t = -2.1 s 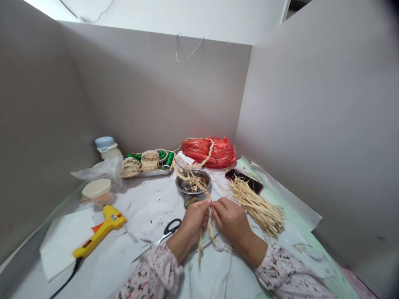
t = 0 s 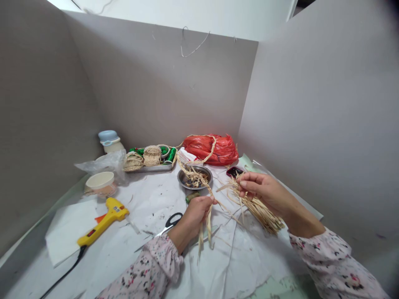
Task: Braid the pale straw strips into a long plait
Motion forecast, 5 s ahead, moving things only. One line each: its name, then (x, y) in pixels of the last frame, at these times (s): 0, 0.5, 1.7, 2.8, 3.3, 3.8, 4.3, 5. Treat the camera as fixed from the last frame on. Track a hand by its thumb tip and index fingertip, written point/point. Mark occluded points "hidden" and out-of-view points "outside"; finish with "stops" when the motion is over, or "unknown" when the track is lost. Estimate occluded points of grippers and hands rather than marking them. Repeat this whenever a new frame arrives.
pale straw strip: (241, 199) (240, 201) (234, 214) (207, 231) (204, 234) (199, 239) hidden hidden
right hand: (240, 185)/(237, 185) (239, 184)/(237, 181) (221, 201)/(216, 199) (220, 199)/(214, 199) (217, 202)/(215, 204) (216, 203)/(215, 205) (218, 204)/(216, 207) (219, 199)/(218, 202)

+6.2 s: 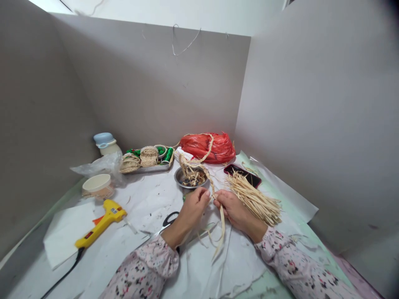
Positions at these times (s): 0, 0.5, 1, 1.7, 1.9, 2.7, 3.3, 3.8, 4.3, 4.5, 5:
long pale straw plait: (211, 179) (206, 183) (206, 181) (201, 184) (201, 184) (208, 183) (206, 183) (205, 183) (203, 184) stops
pale straw strip: hidden hidden hidden hidden hidden hidden hidden (238, 203) (222, 195) (217, 202) (214, 213)
left hand: (209, 193)/(211, 198) (215, 199)/(214, 211) (210, 200)/(208, 210) (207, 197)/(206, 208) (208, 195)/(203, 206) (213, 197)/(210, 208) (212, 196)/(210, 205) (211, 197)/(212, 205) (211, 196)/(212, 203) (210, 195)/(209, 203) (209, 194)/(204, 202)
right hand: (215, 197)/(216, 200) (213, 200)/(214, 203) (213, 199)/(209, 203) (210, 207)/(209, 211) (208, 211)/(208, 212) (212, 198)/(208, 203) (220, 190)/(217, 192) (243, 212)/(245, 214) (217, 193)/(216, 193) (213, 203)/(209, 200) (212, 208)/(206, 206)

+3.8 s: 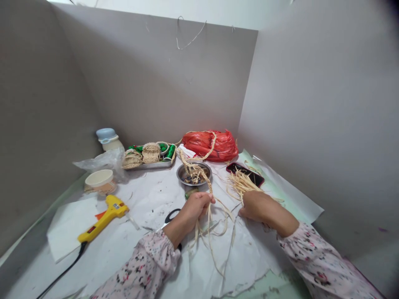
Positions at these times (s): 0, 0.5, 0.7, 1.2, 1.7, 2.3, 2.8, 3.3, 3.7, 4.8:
long pale straw plait: (208, 180) (206, 182) (205, 182) (204, 183) (204, 182) (204, 182) (207, 182) (208, 182) (208, 184) (216, 181)
pale straw strip: (241, 202) (225, 193) (220, 200) (216, 211) (211, 213) hidden hidden hidden hidden hidden
left hand: (214, 195)/(214, 203) (213, 193)/(214, 201) (213, 193)/(211, 201) (212, 191)/(207, 199) (213, 193)/(212, 198) (214, 194)/(212, 201) (215, 198)/(213, 203) (217, 201)/(214, 207) (216, 202)/(213, 211) (219, 207)/(220, 212)
right hand: (245, 211)/(248, 213) (220, 191)/(219, 191) (216, 201)/(212, 198) (214, 206)/(208, 204) (214, 207)/(209, 204) (215, 207)/(208, 202) (223, 195)/(218, 187) (216, 199)/(212, 202) (217, 201)/(214, 205) (221, 195)/(219, 198)

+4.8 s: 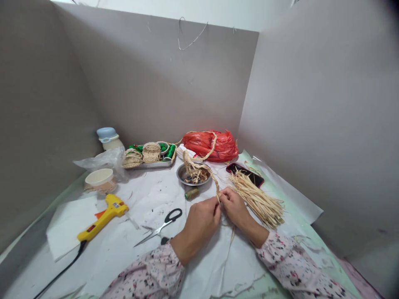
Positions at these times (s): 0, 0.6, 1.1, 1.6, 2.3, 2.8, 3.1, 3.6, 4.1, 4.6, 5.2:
long pale straw plait: (216, 181) (219, 177) (214, 179) (211, 183) (211, 184) (210, 183) (206, 186) stops
left hand: (218, 207)/(219, 212) (223, 210)/(222, 215) (214, 193)/(215, 198) (221, 196)/(217, 209) (217, 199)/(214, 207) (213, 201)/(210, 209) (211, 201)/(205, 206) (213, 196)/(206, 206) (211, 194)/(210, 204) (213, 199)/(212, 203) (212, 196)/(211, 202)
right hand: (220, 195)/(218, 198) (220, 195)/(221, 199) (217, 195)/(219, 200) (216, 199)/(217, 202) (215, 199)/(214, 203) (215, 198)/(216, 205) (211, 207)/(211, 212) (210, 214)/(209, 219) (224, 189)/(221, 196) (229, 193)/(229, 195) (229, 194)/(230, 195)

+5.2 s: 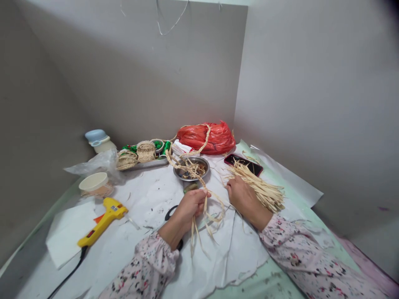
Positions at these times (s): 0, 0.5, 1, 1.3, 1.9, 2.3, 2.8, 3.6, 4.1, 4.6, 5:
pale straw strip: (227, 180) (226, 179) (216, 192) (215, 193) (211, 208) (211, 207) (211, 208) hidden hidden hidden hidden
left hand: (209, 191)/(210, 197) (210, 191)/(210, 197) (210, 189)/(211, 197) (210, 190)/(211, 196) (210, 188)/(210, 194) (209, 188)/(209, 195) (208, 189)/(209, 194) (213, 192)/(211, 200) (213, 194)/(212, 203) stops
right hand: (228, 186)/(229, 187) (229, 177)/(226, 178) (219, 190)/(215, 189) (220, 189)/(216, 186) (216, 194)/(211, 191) (215, 197)/(210, 194) (215, 198)/(208, 194) (218, 190)/(211, 188) (213, 195)/(211, 198) (213, 196)/(212, 199) (214, 197)/(214, 200)

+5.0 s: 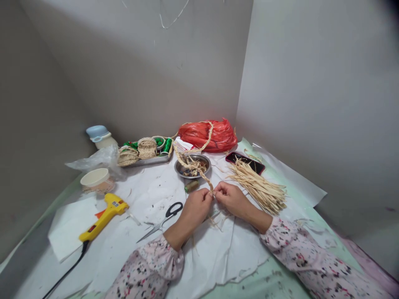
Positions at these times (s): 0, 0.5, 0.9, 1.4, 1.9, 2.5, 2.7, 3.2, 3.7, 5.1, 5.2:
long pale straw plait: (207, 179) (209, 177) (210, 177) (213, 173) (219, 169) (209, 174) (208, 175) (208, 174) (202, 177) stops
left hand: (212, 193)/(213, 203) (211, 192)/(212, 202) (215, 197)/(218, 206) (216, 201)/(216, 203) (211, 187)/(213, 193) (216, 188)/(213, 198) (218, 189)/(216, 202) (212, 190)/(210, 201) (209, 187)/(206, 201) (213, 185)/(210, 197) (212, 185)/(209, 197)
right hand: (215, 194)/(215, 197) (216, 193)/(216, 196) (218, 191)/(217, 194) (216, 187)/(216, 190) (220, 184)/(222, 188) (214, 191)/(216, 196) (214, 193)/(215, 197) (214, 190)/(213, 195) (212, 194)/(209, 200) (216, 190)/(211, 188) (215, 190)/(212, 191)

